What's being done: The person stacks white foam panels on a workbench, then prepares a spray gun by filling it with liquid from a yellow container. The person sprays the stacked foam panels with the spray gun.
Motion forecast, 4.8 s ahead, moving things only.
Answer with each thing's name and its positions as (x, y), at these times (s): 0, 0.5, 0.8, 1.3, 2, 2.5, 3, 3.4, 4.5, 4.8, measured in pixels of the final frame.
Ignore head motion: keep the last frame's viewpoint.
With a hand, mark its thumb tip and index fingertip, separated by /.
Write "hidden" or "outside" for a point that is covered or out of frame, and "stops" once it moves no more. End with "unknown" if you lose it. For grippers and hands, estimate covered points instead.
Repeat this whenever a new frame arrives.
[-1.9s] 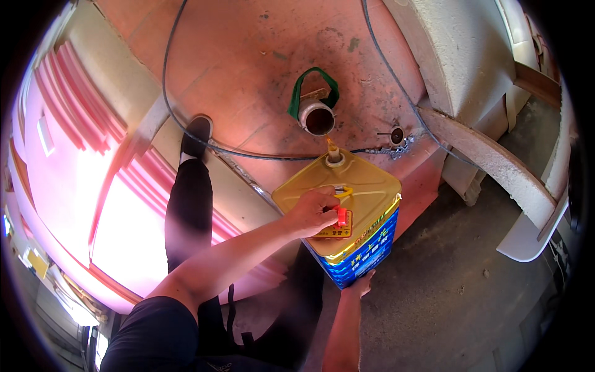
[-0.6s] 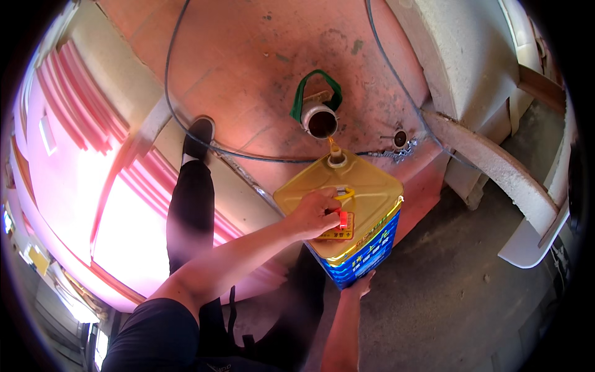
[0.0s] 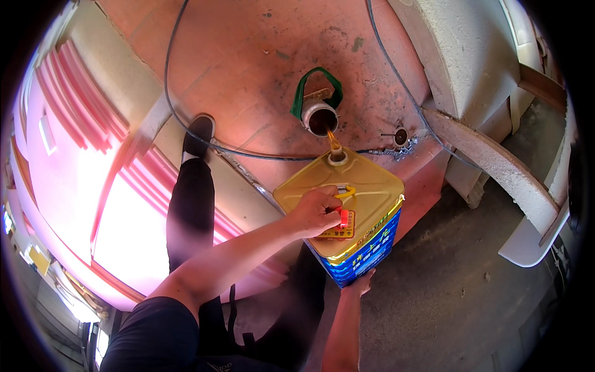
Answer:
gold and blue metal can: (346, 219) (345, 218) (346, 217) (345, 216) (342, 215) (322, 201) (314, 213) (339, 228) (344, 233) (344, 233)
red plastic cap: (343, 218) (344, 218) (344, 217) (344, 219) (343, 224) (341, 247) (340, 264) (359, 271) (433, 293) (404, 276)
left hand: (341, 219)/(333, 217) (341, 220)/(335, 217) (341, 219)/(334, 218) (340, 219)/(332, 219) (339, 223)/(333, 221) (339, 245)/(339, 235) (340, 262)/(336, 259) (355, 261)/(348, 257) (387, 339)/(413, 322) (350, 329)/(368, 310)
right hand: (376, 269)/(365, 265) (376, 268)/(364, 265) (375, 267)/(364, 264) (375, 267)/(363, 263) (371, 264)/(360, 259) (349, 240)/(340, 230) (330, 230)/(324, 223) (345, 277)/(346, 274) (437, 295)/(429, 291) (406, 279)/(397, 276)

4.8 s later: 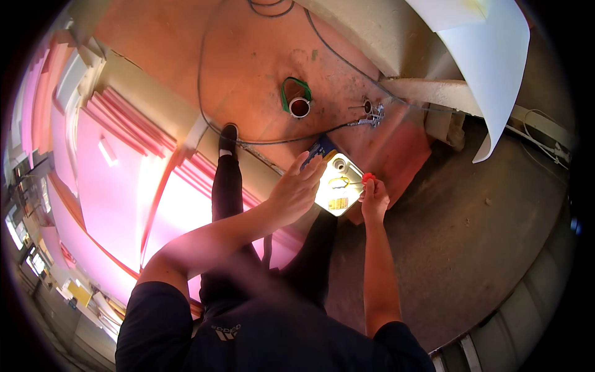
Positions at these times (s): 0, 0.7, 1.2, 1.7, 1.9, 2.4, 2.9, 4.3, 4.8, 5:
red plastic cap: (368, 179) (344, 170) (344, 170) (340, 171) (340, 169) hidden hidden (340, 157) (327, 160) (324, 158)
left hand: (310, 193)/(318, 177) (290, 196)/(295, 184) (292, 194)/(298, 181) (296, 194)/(301, 181) (296, 196)/(300, 184) (312, 223)/(314, 211) (367, 150)/(375, 140) (301, 161)/(298, 149) (269, 182)/(266, 171) (266, 183)/(262, 175)
right hand: (369, 179)/(365, 182) (345, 172)/(348, 175) (345, 170)/(349, 174) (344, 173)/(341, 173) (341, 172)/(340, 175) (327, 173)/(325, 177) (370, 147)/(382, 153) (347, 180)/(357, 170) (328, 157)/(324, 163) (330, 161)/(319, 159)

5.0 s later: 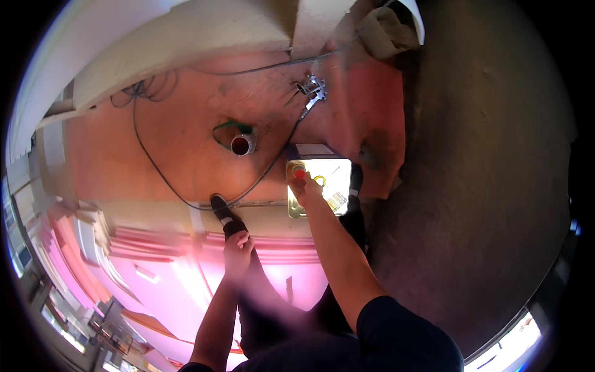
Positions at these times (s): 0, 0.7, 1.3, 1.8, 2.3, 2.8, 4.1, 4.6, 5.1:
gold and blue metal can: (318, 182) (318, 182) (318, 182) (318, 182) (317, 182) (363, 159) (382, 83) stops
red plastic cap: (299, 173) (295, 172) (295, 172) (295, 172) (295, 172) (353, 132) (387, 56) stops
metal spray gun with hose: (313, 90) (313, 90) (313, 90) (313, 90) (313, 90) (313, 90) (315, 89) (328, 82) (242, 166)
left hand: (252, 239)/(246, 232) (258, 237)/(253, 230) (262, 242)/(257, 235) (267, 247)/(263, 240) (265, 250)/(261, 243) (273, 247)/(267, 240) (278, 224)/(275, 220) (275, 212)/(272, 208) (248, 197)/(233, 189)
right hand: (309, 171)/(298, 176) (314, 181)/(314, 192) (306, 188)/(307, 192) (318, 189)/(316, 191) (305, 184)/(305, 185) (380, 148)/(383, 159) (317, 105)/(318, 108) (330, 95)/(329, 95) (259, 164)/(260, 158)

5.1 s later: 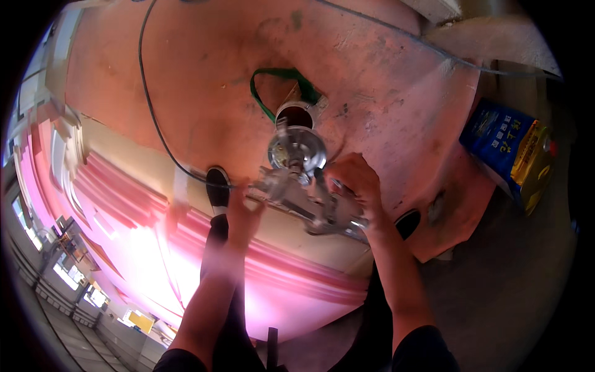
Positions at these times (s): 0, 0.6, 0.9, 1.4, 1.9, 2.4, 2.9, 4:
metal spray gun with hose: (299, 191) (297, 146) (298, 143) (299, 144) (304, 144) (302, 145) (297, 145) (292, 131)
left hand: (267, 204)/(249, 180) (305, 152)/(275, 102) (307, 146)/(290, 105) (302, 146)/(291, 107) (299, 145)/(294, 103) (288, 142)/(304, 104) (293, 143)/(306, 104) (269, 88)/(268, 82)
right hand: (326, 188)/(332, 176) (313, 152)/(320, 151) (312, 153)/(319, 150) (313, 152)/(317, 148) (315, 154)/(318, 148) (315, 158)/(316, 148) (309, 153)/(312, 146) (301, 150)/(305, 137)

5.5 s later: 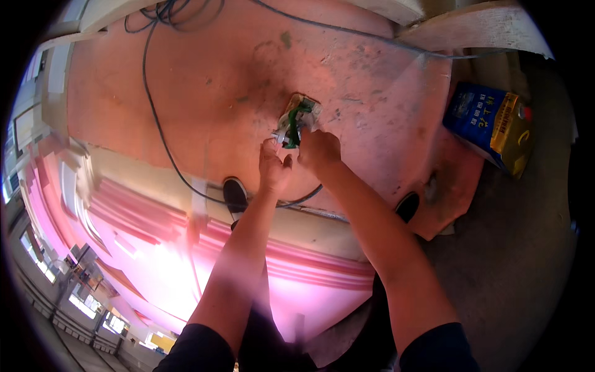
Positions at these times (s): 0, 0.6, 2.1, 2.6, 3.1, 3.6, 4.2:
metal spray cup with green strap: (298, 116) (302, 115) (307, 116) (303, 118) (302, 131) hidden hidden
left hand: (287, 155)/(277, 143) (273, 121)/(262, 118) (302, 120)/(291, 121) (274, 71)/(260, 67) (208, 277)/(200, 272) (183, 300)/(174, 291) unknown
right hand: (304, 154)/(309, 141) (306, 155)/(308, 151) (298, 155)/(297, 155) (298, 157)/(297, 156) (304, 167)/(309, 164) unknown

